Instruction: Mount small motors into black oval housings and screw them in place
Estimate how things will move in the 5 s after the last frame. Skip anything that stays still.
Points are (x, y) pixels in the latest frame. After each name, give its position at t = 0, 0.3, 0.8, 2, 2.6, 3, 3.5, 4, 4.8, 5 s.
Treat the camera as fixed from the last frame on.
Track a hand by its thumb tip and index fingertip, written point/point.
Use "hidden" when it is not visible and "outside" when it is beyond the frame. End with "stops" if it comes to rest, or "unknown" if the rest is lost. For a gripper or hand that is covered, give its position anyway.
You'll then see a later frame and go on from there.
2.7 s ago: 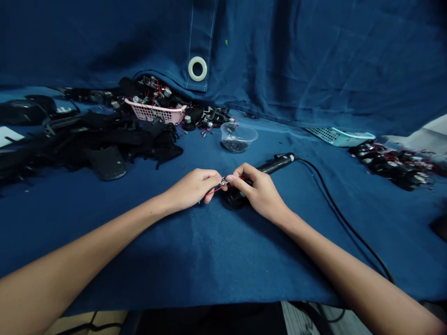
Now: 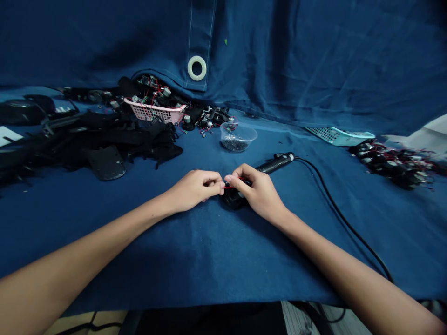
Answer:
black oval housing with wired motor fitted: (234, 195) (233, 196) (235, 194) (297, 95) (244, 115) (237, 116) (232, 114) stops
small motor on round black mount: hidden (330, 148) (330, 148) (330, 148) (330, 148) (330, 148) (330, 148) (336, 155) (247, 197) (235, 201)
black oval housing shell: hidden hidden hidden hidden hidden hidden hidden hidden (185, 159) (207, 172)
left hand: (225, 185)/(221, 195) (225, 184)/(221, 193) (218, 173)/(217, 184) (209, 165)/(213, 162) (208, 169)/(213, 169) (207, 169)/(213, 170) (209, 171)/(213, 172) (211, 171)/(214, 173) (201, 167)/(201, 164) (209, 178)/(216, 176)
right hand: (227, 177)/(233, 184) (228, 177)/(234, 184) (226, 178)/(231, 183) (291, 88)/(283, 102) (241, 113)/(243, 118) (236, 114)/(240, 114) (269, 122)/(272, 120) (329, 140)/(333, 141) (240, 200)/(245, 190) (250, 216)/(234, 191)

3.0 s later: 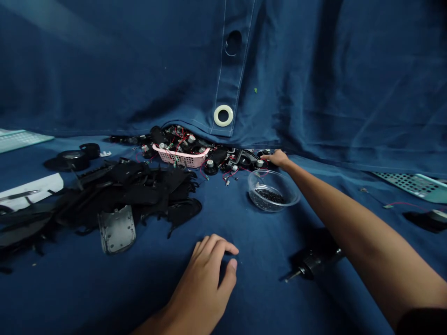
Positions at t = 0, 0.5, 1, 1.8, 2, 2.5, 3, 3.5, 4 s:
small motor on round black mount: (430, 220) (430, 220) outside outside outside outside outside (273, 332) outside
black oval housing shell: hidden hidden hidden (200, 246) (229, 271) (209, 263) (219, 284) (219, 284) (227, 287)
left hand: (230, 259)/(238, 258) (232, 260)/(238, 261) (235, 264)/(239, 262) (221, 263)/(222, 248) (232, 284)/(242, 273) (223, 281)/(212, 237) outside outside/(277, 310) (234, 315)/(254, 270)
right hand: (265, 154)/(269, 153) (311, 167)/(314, 164) (431, 211)/(439, 212) outside/(296, 329) outside outside outside outside/(309, 319) outside

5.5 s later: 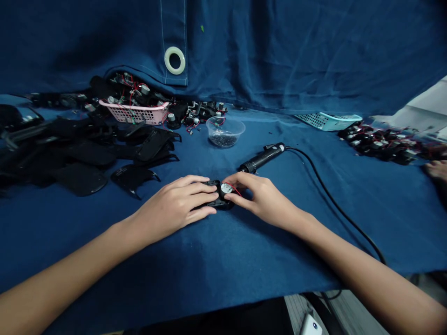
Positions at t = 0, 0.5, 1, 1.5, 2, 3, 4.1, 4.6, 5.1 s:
left hand: (213, 211)/(221, 197) (212, 211)/(221, 197) (208, 210)/(215, 200) (207, 208)/(215, 195) (209, 209)/(217, 197) (211, 211)/(218, 200) (192, 205)/(219, 201) stops
right hand: (227, 196)/(224, 187) (227, 197)/(224, 188) (228, 197)/(225, 188) (228, 198)/(225, 188) (227, 198)/(225, 188) (222, 211)/(215, 179) (225, 196)/(224, 189) (225, 196)/(225, 190) (223, 211)/(219, 186)

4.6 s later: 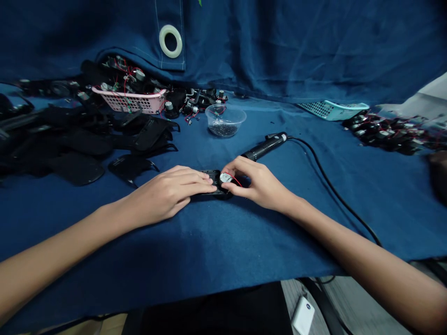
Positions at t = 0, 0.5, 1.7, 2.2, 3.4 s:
left hand: (190, 193)/(216, 189) (190, 194)/(215, 190) (199, 186)/(216, 188) (197, 184)/(218, 188) (196, 189)/(214, 189)
right hand: (225, 185)/(225, 179) (222, 200)/(218, 176) (228, 185)/(224, 172) (225, 185)/(222, 176) (223, 201)/(212, 171)

